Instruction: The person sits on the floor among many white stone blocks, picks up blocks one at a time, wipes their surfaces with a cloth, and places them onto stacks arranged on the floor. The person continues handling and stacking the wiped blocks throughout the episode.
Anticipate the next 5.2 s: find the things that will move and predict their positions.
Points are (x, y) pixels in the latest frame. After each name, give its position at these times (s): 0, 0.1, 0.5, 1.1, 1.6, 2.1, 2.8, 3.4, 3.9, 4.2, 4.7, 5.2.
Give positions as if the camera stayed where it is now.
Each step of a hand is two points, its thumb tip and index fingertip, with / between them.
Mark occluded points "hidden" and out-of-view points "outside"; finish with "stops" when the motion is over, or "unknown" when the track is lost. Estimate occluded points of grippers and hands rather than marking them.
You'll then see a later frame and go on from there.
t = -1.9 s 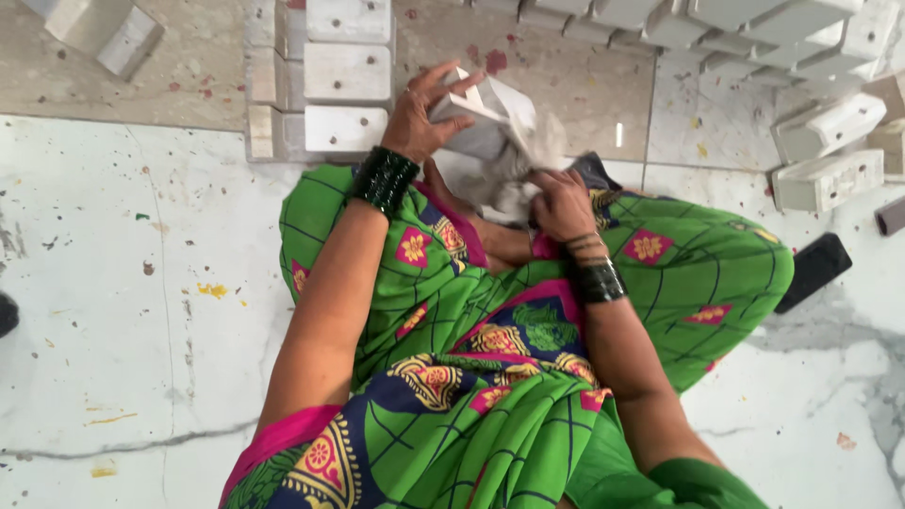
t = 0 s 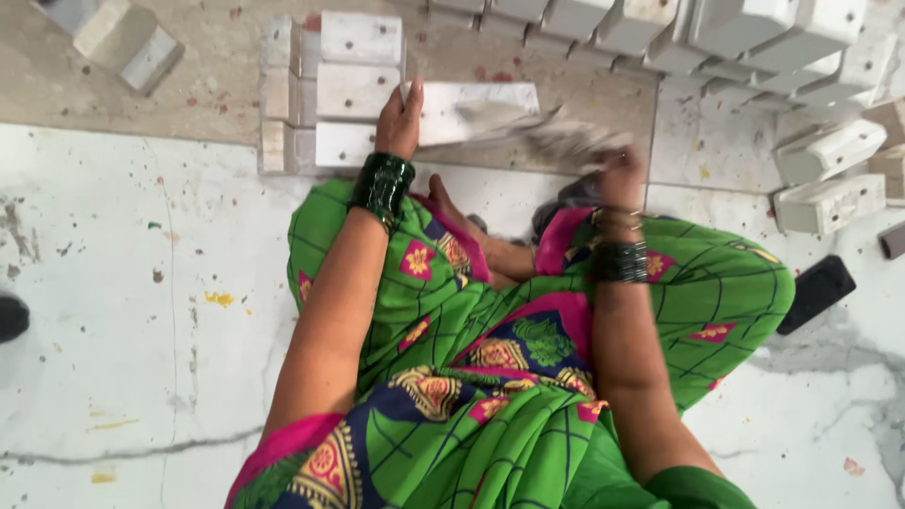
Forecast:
white stepped stone block with two holes: (474, 110) (476, 109) (470, 116) (503, 132) (503, 130) (490, 134) (384, 110) (383, 133) (385, 121) (345, 41) (334, 37) (335, 32)
beige wiping cloth: (554, 136) (640, 131) (495, 116) (472, 158) stops
left hand: (421, 67)/(424, 71) (425, 62)/(428, 60) (427, 67)/(429, 63) (499, 130)/(490, 64) (480, 103)/(449, 57) (450, 114)/(448, 75) (319, 80)/(306, 68) (403, 119)/(344, 42) (389, 155)/(412, 91) (340, 73)/outside (328, 57)/outside (344, 69)/outside
right hand: (602, 152)/(599, 133) (695, 127)/(706, 119) (541, 170)/(531, 152) (517, 182)/(539, 119) (536, 162)/(550, 136) (557, 157)/(535, 154) (454, 183)/(469, 131) (465, 199)/(468, 160) (513, 204)/(512, 178) (509, 211)/(504, 187) (505, 216)/(499, 194) (504, 212)/(498, 194)

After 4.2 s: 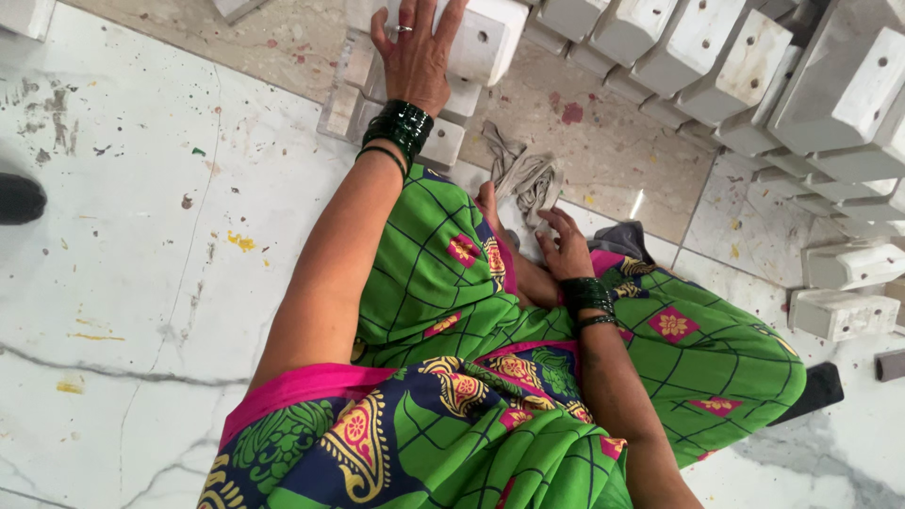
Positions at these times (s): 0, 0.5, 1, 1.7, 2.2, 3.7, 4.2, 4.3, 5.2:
white stepped stone block with two holes: (441, 31) (430, 23) (432, 19) (429, 4) stops
beige wiping cloth: (523, 173) (523, 173) (523, 173) (523, 173) (529, 167) (514, 150) (517, 160) (514, 160) (599, 200)
white stepped stone block with two holes: (690, 41) (690, 41) (690, 41) (690, 41) (690, 41) (689, 37) (660, 76) (657, 79) (646, 98)
left hand: (426, 59)/outside (417, 41)/outside (427, 56)/outside (519, 139)/(554, 103) (507, 158)/(523, 149) (504, 136)/(516, 125) (502, 141)/(518, 129) (501, 143)/(517, 132) (540, 165)/(554, 151)
right hand: (539, 236)/(541, 212) (534, 240)/(534, 217) (534, 236)/(533, 216) (528, 214)/(521, 198) (570, 141)/(600, 101) (642, 64)/(697, 25) (591, 132)/(648, 81) (587, 133)/(644, 83) (605, 193)/(630, 157)

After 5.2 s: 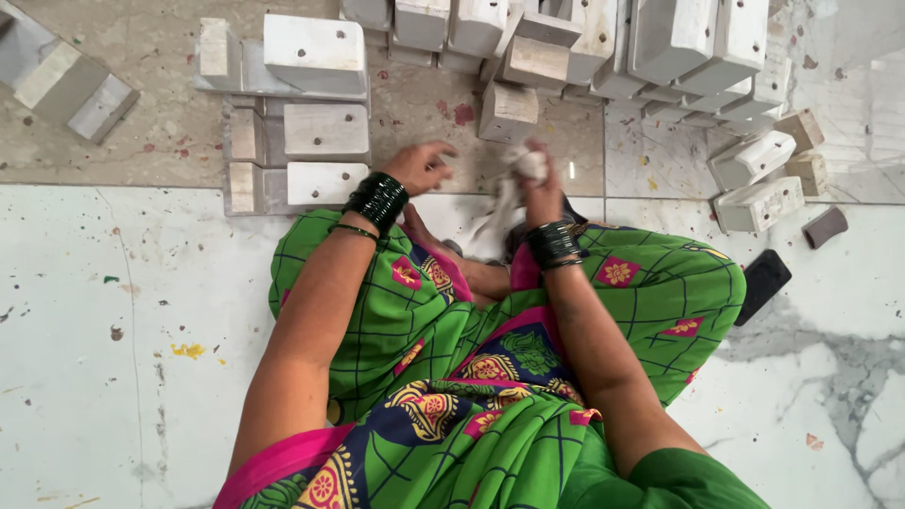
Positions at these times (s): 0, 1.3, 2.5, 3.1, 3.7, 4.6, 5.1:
beige wiping cloth: (516, 184) (483, 149) (463, 130) (456, 154) (521, 184) (508, 173) (431, 129)
white stepped stone block with two holes: (523, 78) (449, 133) (417, 119) (423, 123) (422, 124) (418, 119) (411, 131)
left hand: (453, 170)/(461, 153) (444, 120)/(439, 89) (407, 94)/(397, 63) (414, 104)/(405, 76) (399, 93)/(388, 64) (389, 88)/(380, 55) (405, 121)/(408, 86)
right hand: (522, 174)/(530, 134) (497, 111)/(477, 109) (429, 156)/(430, 117) (418, 207)/(416, 202) (510, 181)/(534, 149) (501, 165)/(512, 148) (435, 142)/(444, 119)

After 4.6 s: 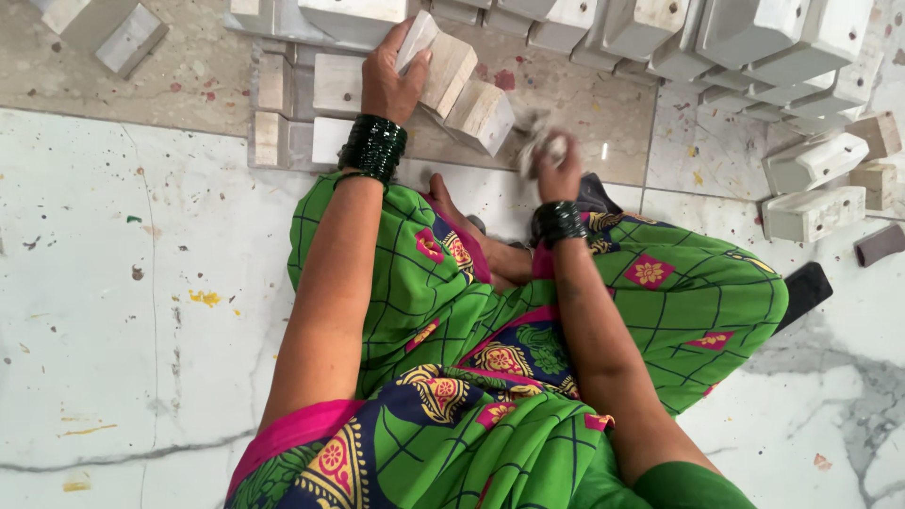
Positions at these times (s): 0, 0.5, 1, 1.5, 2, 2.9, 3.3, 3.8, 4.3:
beige wiping cloth: (543, 150) (469, 95) (501, 87) (615, 115) (472, 151) (581, 172) (592, 157) (472, 110) (587, 136)
white stepped stone block with two holes: (455, 82) (447, 95) (461, 115) (551, 110) (513, 162) (520, 140) (520, 130) (510, 125) (502, 125)
left hand: (428, 45)/(422, 7) (442, 83)/(449, 45) (472, 98)/(473, 74) (487, 100)/(484, 48) (465, 74)/(480, 93) (495, 154)/(502, 72) (497, 131)/(483, 100) (460, 59)/(457, 103) (457, 64)/(468, 94)
right hand: (537, 141)/(551, 123) (471, 110)/(483, 86) (488, 93)/(501, 63) (613, 105)/(631, 92) (465, 167)/(478, 140) (592, 146)/(590, 127) (598, 144)/(626, 120) (468, 146)/(457, 113) (576, 143)/(594, 105)

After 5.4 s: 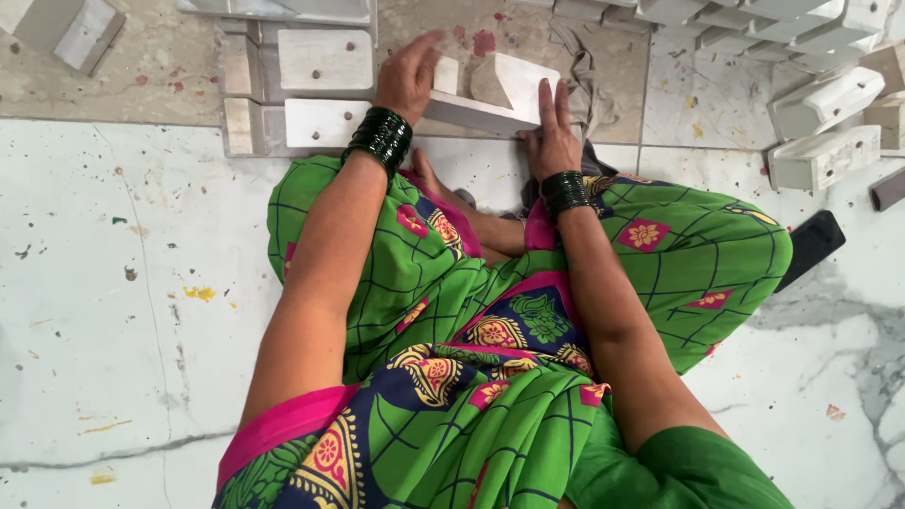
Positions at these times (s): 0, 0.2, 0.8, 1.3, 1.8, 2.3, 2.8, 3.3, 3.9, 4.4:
white stepped stone block with two holes: (488, 99) (482, 102) (484, 107) (494, 111) (490, 95) (491, 94) (479, 70) (301, 33) stops
left hand: (449, 32)/(453, 12) (427, 21)/(424, 13) (437, 41)/(422, 62) (449, 51)/(428, 53) (451, 46)/(425, 41) (496, 65)/(458, 33) (457, 61)/(431, 12) outside outside outside
right hand: (523, 130)/(546, 66) (518, 127)/(540, 63) (506, 90)/(561, 35) (504, 119)/(553, 76) (518, 125)/(554, 79) (543, 81)/(550, 76) (564, 98)/(558, 81) (375, 23)/outside (475, 122)/(473, 103) (488, 173)/(485, 151)

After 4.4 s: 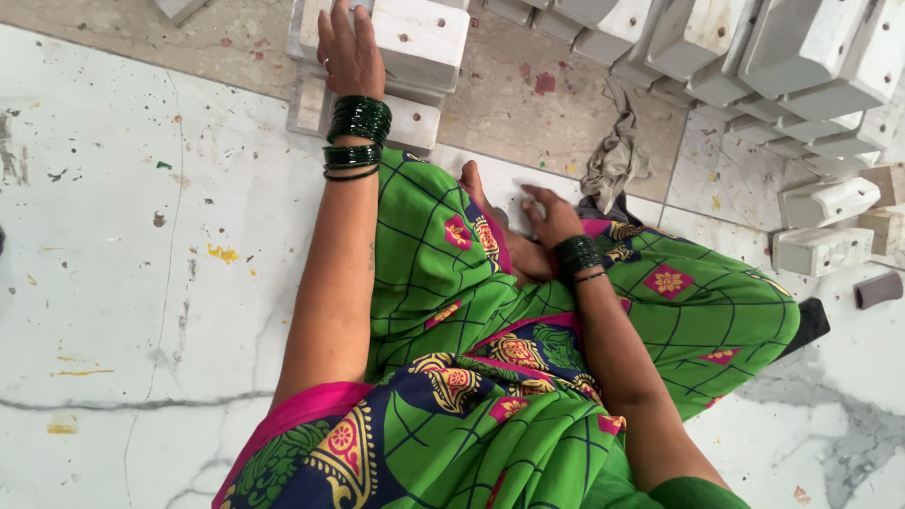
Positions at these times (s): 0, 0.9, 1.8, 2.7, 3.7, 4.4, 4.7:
white stepped stone block with two holes: (390, 38) (383, 33) (392, 58) stops
left hand: outside (420, 27)/(436, 42) (382, 254)/(404, 235) (587, 227)/(599, 197) (457, 198)/(455, 174) (413, 201)/(404, 185) (398, 197)/(387, 187)
right hand: (521, 200)/(521, 180) (484, 213)/(482, 201) (495, 195)/(512, 150) (497, 226)/(497, 213) (489, 230)/(514, 192) (452, 268)/(464, 238) (433, 294)/(429, 245)

